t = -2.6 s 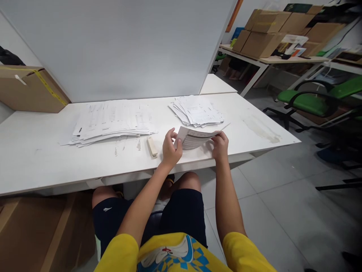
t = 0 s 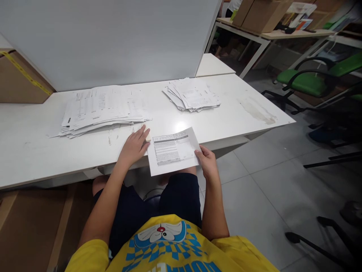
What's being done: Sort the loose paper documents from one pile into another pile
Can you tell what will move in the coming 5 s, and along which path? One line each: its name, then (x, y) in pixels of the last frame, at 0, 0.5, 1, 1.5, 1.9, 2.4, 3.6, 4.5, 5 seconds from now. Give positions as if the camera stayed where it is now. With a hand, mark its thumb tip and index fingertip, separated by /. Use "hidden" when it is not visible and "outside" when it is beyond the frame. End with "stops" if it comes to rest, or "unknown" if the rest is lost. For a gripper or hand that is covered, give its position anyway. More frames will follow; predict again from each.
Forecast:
printed form sheets with dark bars: (174, 150) (173, 150) (221, 108) (190, 101) (185, 95) stops
white sheets with faint table: hidden hidden hidden hidden hidden (112, 113) (140, 106) (149, 95) (152, 94)
left hand: (149, 143)/(150, 130) (150, 142)/(152, 132) (153, 146)/(152, 128) (141, 137)/(140, 124) (92, 124)/(81, 119) (99, 131)/(103, 125) (101, 131)/(99, 126) (102, 134)/(108, 130) (105, 133)/(103, 122)
right hand: (195, 150)/(192, 145) (194, 147)/(191, 143) (226, 126)/(222, 125) (196, 109)/(204, 106) (182, 114)/(182, 108) (130, 111)/(134, 105) (152, 108)/(153, 105) (158, 99)/(158, 93) (159, 98)/(160, 93)

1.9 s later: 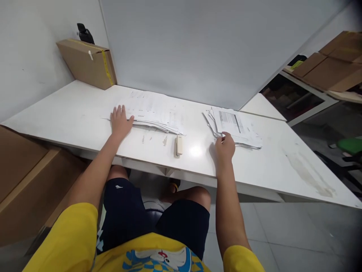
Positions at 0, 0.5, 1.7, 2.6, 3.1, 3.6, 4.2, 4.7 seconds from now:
white sheets with faint table: hidden (156, 113) (180, 116) (192, 109) (196, 109) (194, 108) (184, 107) (195, 101)
left hand: (138, 116)/(130, 109) (140, 124)/(144, 120) (142, 124)/(141, 120) (142, 127)/(148, 126) (144, 127)/(145, 117) (144, 128)/(146, 119) (152, 115)/(152, 105) (154, 111)/(151, 105)
right hand: (220, 138)/(221, 132) (171, 117)/(175, 113) (190, 122)/(192, 119) (199, 115)/(201, 110) (201, 116)/(203, 110) (199, 116)/(202, 111) (185, 117)/(187, 114) (196, 110)/(196, 108)

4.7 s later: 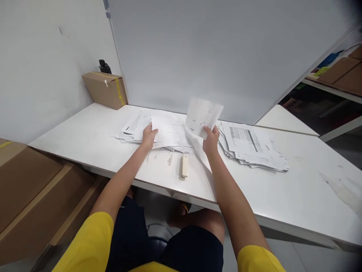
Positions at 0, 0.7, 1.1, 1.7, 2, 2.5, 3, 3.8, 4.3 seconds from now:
white sheets with faint table: (203, 119) (175, 130) (179, 130) (196, 143) (188, 191) (195, 219) (210, 211) (223, 204) (340, 188)
cream stapler: (184, 166) (184, 166) (184, 166) (184, 166) (184, 166) (184, 166) (184, 166) (191, 162) (191, 164)
left hand: (160, 129)/(158, 123) (165, 131)/(163, 125) (165, 131)/(164, 123) (164, 146)/(165, 143) (158, 175)/(159, 165) (166, 195)/(165, 200) (172, 189)/(172, 185) (182, 175)/(198, 172) (193, 180)/(200, 165)
right hand: (203, 128)/(204, 126) (187, 134)/(191, 129) (196, 132)/(197, 126) (218, 151)/(222, 149) (209, 191)/(216, 187) (223, 221)/(223, 208) (239, 216)/(242, 200) (242, 211)/(245, 195) (333, 214)/(328, 206)

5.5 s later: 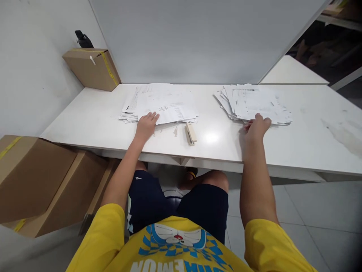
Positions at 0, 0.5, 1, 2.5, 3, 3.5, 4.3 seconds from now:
white sheets with oval logo: (169, 113) (172, 110) (177, 111) (189, 110) (195, 98) (187, 100) (188, 149)
left hand: (154, 121)/(160, 115) (154, 119)/(159, 110) (158, 117)/(161, 110) (187, 104)/(180, 80) (199, 84)/(204, 54) unknown

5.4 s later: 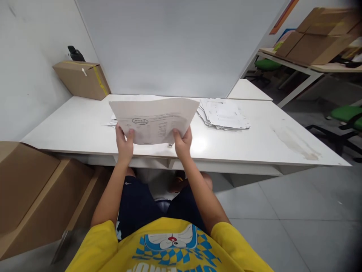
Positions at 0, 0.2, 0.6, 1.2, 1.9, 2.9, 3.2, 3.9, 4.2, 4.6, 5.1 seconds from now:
white sheets with oval logo: (154, 120) (142, 134) (140, 140) (137, 145) (143, 144) (189, 166) (193, 164) (194, 162) (214, 144) (225, 114) (220, 114)
left hand: (132, 131)/(126, 121) (123, 135)/(114, 128) (118, 141)/(114, 135) (117, 142)/(115, 140) (118, 144)/(116, 144) (174, 142)/(181, 135) (173, 140)/(181, 134) (175, 144)/(178, 135) (175, 144)/(175, 132) (171, 141)/(173, 132) (174, 145)/(173, 134)
right hand: (175, 130)/(176, 124) (160, 138)/(161, 134) (159, 145)/(161, 138) (157, 143)/(160, 138) (169, 150)/(167, 151) (207, 173)/(208, 171) (211, 171)/(211, 169) (216, 167)/(216, 165) (234, 154)/(237, 153) (229, 125)/(233, 127) (172, 119)/(172, 116)

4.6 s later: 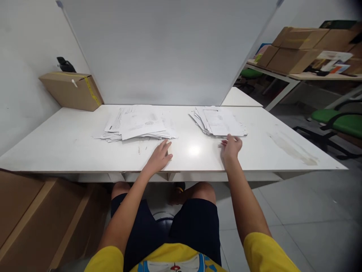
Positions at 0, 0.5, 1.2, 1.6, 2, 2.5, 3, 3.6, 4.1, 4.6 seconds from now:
white sheets with oval logo: (142, 124) (142, 124) (149, 127) (148, 127) (150, 128) (151, 128) (150, 130) (156, 127) (152, 132) (149, 125)
left hand: (171, 154)/(172, 144) (175, 158)/(173, 146) (131, 141)/(132, 141) (132, 140)/(131, 142) (138, 142)/(135, 141) (135, 138)/(134, 144) (133, 141)/(131, 139) (120, 140)/(104, 138) (124, 138)/(124, 140) (128, 136)/(114, 130)
right hand: (229, 134)/(233, 136) (170, 130)/(170, 127) (167, 132)/(172, 134) (168, 132)/(169, 129) (168, 128)/(169, 127) (171, 128)/(172, 127) (169, 130)/(171, 127) (174, 125)/(176, 126) (174, 132)/(171, 125) (168, 130)/(166, 124)

